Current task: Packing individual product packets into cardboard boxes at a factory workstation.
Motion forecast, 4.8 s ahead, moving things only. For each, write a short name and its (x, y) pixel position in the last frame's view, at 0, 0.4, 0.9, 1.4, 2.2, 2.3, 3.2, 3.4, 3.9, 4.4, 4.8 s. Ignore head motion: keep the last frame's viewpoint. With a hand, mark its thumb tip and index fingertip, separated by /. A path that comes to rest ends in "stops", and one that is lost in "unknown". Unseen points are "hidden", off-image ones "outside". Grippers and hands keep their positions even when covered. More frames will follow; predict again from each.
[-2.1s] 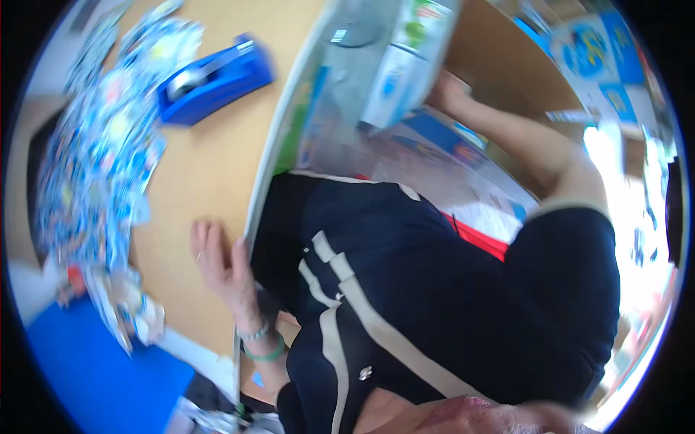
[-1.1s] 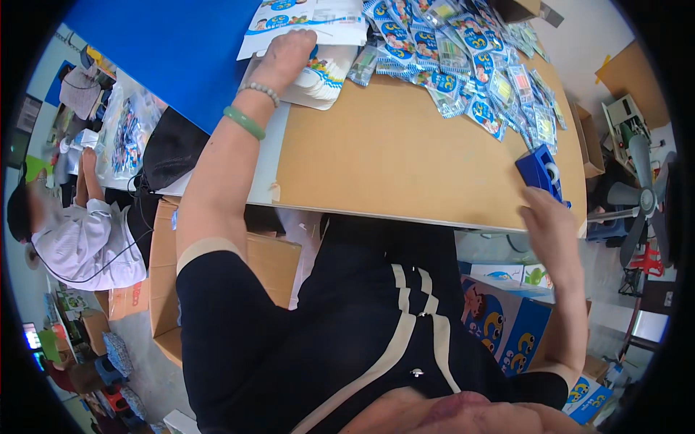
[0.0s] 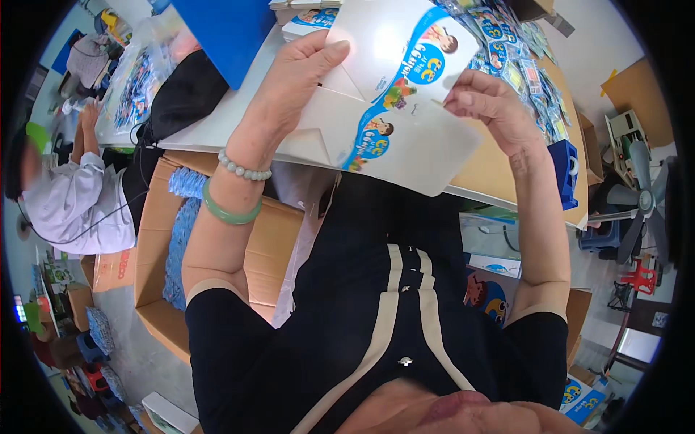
white and blue printed display box: (389, 98) (382, 116) (360, 176) (403, 136) (405, 169) (396, 169) (345, 58) (401, 61) (443, 88) (427, 101) (426, 106)
left hand: (351, 48)/(356, 43) (334, 92)/(324, 60) (322, 130)/(321, 131) (357, 90)/(335, 61) (380, 111)/(361, 103) (380, 116)/(363, 110) (386, 107)/(345, 127) (407, 121)/(358, 104) (413, 137)/(400, 133) (403, 91)/(393, 86) (397, 90)/(386, 56)
right hand: (468, 86)/(454, 73) (459, 150)/(453, 140) (426, 121)/(419, 93) (449, 125)/(456, 102) (447, 160)/(437, 127) (436, 171)/(426, 138) (433, 130)/(423, 108) (457, 119)/(448, 111) (477, 128)/(473, 119) (469, 111)/(465, 116) (457, 106)/(475, 98)

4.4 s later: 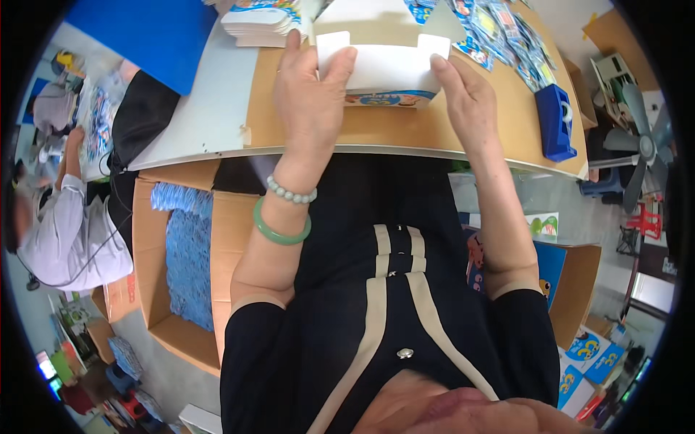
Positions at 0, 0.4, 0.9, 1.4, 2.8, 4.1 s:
white and blue printed display box: (382, 60) (380, 66) (369, 60) (375, 62) (387, 86) (220, 67)
left hand: (350, 54)/(339, 51) (345, 55)/(324, 21) (306, 27)/(287, 8) (338, 46)/(324, 16) (347, 53)/(343, 44) (184, 93)/(176, 90)
right hand: (434, 63)/(432, 69) (417, 59)/(438, 47) (396, 93)/(401, 75) (414, 36)/(409, 28) (453, 62)/(441, 73) (448, 51)/(469, 35)

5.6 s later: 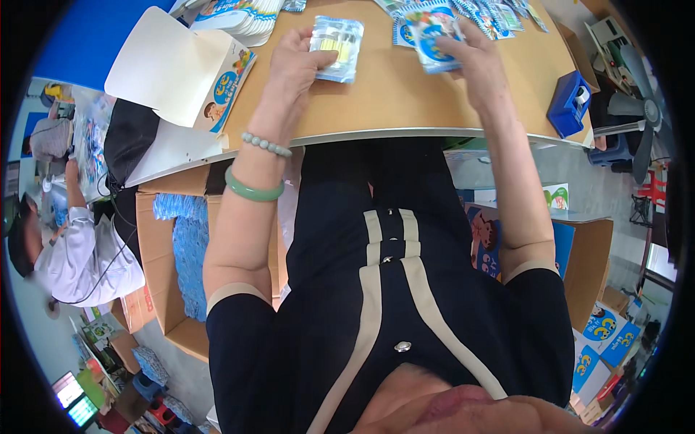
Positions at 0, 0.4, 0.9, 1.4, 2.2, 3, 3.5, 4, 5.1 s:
bunch of blue and white packets: (336, 49) (352, 55) (341, 64) (340, 67) (326, 58) (329, 67) stops
blue and white packet: (434, 38) (360, 56) (344, 65) (342, 67) hidden hidden hidden hidden hidden
blue and white packet: hidden (458, 50) (462, 33) (443, 24) (331, 50) (335, 60) (337, 59) (336, 63) hidden
left hand: (335, 55)/(325, 44) (349, 47)/(351, 40) (333, 50)/(333, 47) (334, 55)/(333, 49) (336, 45)/(325, 51) (331, 57)/(321, 48) (332, 55)/(322, 46) (330, 55)/(318, 50) (327, 58)/(300, 49)
right hand: (435, 38)/(434, 31) (360, 51)/(365, 50) (467, 45)/(478, 46) (457, 49)/(454, 34) (338, 84)/(345, 65) (463, 40)/(449, 27) (448, 46)/(442, 32) (455, 38)/(456, 43) (495, 59)/(492, 57)

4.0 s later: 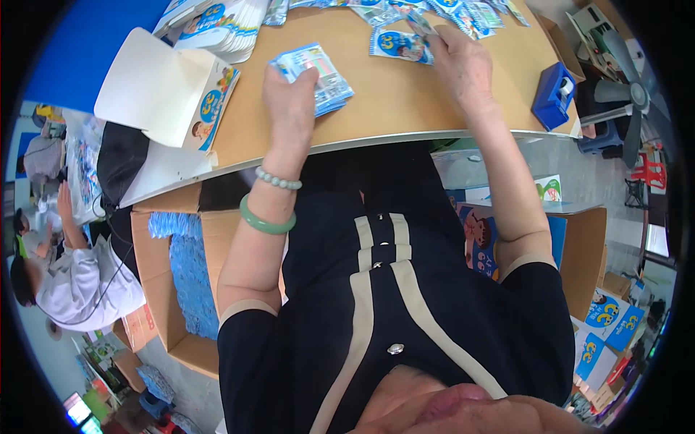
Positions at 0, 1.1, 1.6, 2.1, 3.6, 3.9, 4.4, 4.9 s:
bunch of blue and white packets: (315, 79) (311, 79) (295, 84) (296, 82) (314, 79) (315, 77) (311, 70) (315, 71)
blue and white packet: hidden (457, 35) (460, 61) (457, 67) hidden hidden hidden hidden
blue and white packet: hidden hidden hidden hidden outside (431, 12) (330, 63) hidden
left hand: (312, 67)/(300, 62) (310, 70)/(283, 62) (296, 74)/(276, 67) (293, 74)/(269, 68) (314, 71)/(284, 66) (315, 71)/(283, 66) (320, 61)/(283, 64) (332, 66)/(291, 59)
right hand: (435, 41)/(436, 45) (477, 58)/(474, 56) (463, 40)/(476, 41) (463, 68)/(475, 66) (434, 4)/outside (434, 16)/(436, 6) (348, 73)/(336, 48) (352, 98)/(341, 72)

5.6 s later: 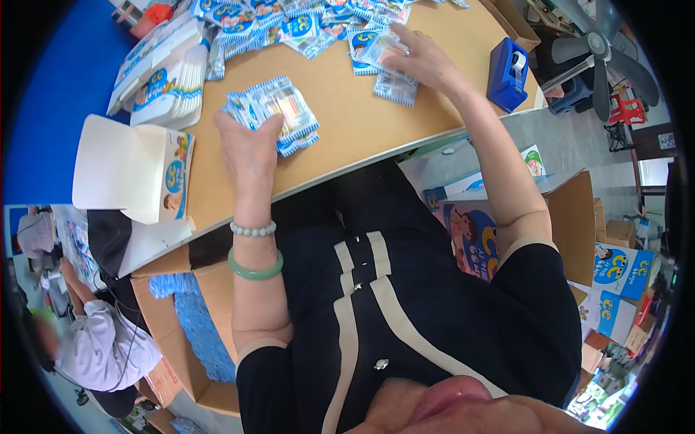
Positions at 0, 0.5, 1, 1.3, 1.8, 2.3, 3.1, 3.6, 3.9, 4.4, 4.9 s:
bunch of blue and white packets: (274, 115) (277, 115) (277, 113) (280, 112) (273, 110) (288, 107) (286, 110) (288, 114) (289, 106) (308, 97) (128, 138)
blue and white packet: (384, 50) (401, 51) (363, 50) (316, 55) (280, 101) (299, 99) (297, 102) (299, 104) (303, 101) hidden hidden
blue and white packet: (396, 86) (396, 86) (396, 86) (396, 86) (396, 86) (401, 93) outside hidden hidden hidden hidden
left hand: (277, 117)/(241, 112) (280, 115)/(239, 112) (280, 114)/(237, 113) (283, 112)/(238, 115) (286, 102)/(242, 103) (292, 111)/(244, 103) (289, 115)/(245, 107) (292, 118)/(249, 109) (296, 107)/(252, 103) (300, 102)/(268, 103) (124, 148)/(108, 156)
right hand: (388, 69)/(395, 34) (403, 55)/(413, 53) (369, 56)/(386, 53) (322, 62)/(340, 48) (302, 138)/(298, 114) (402, 77)/(376, 72) outside outside (328, 71)/(341, 63) (319, 88)/(317, 92) (135, 118)/(125, 103)

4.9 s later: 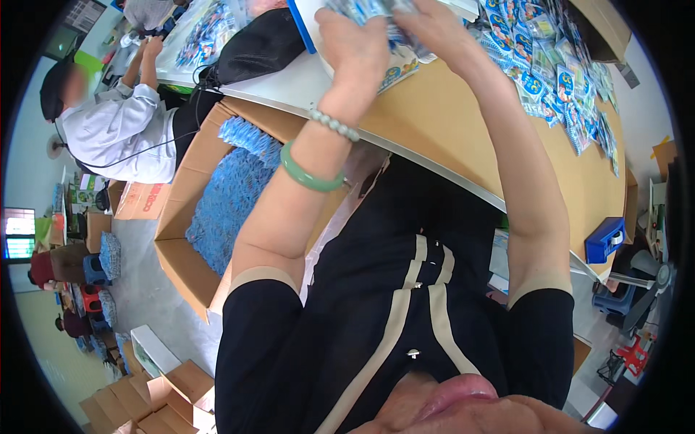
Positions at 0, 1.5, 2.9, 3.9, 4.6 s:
white and blue printed display box: (380, 56) (371, 68) (421, 93) (421, 84) (453, 69)
bunch of blue and white packets: (380, 15) (368, 65) (432, 95) (426, 84) (427, 79)
left hand: (376, 17)/(351, 6) (360, 95)/(364, 69) (377, 68)/(388, 66) (394, 93)/(401, 90) (427, 117)/(428, 108)
right hand: (400, 12)/outside (386, 66)/(398, 64) (406, 77)/(405, 79) (465, 64)/(461, 57) (526, 76)/(533, 61)

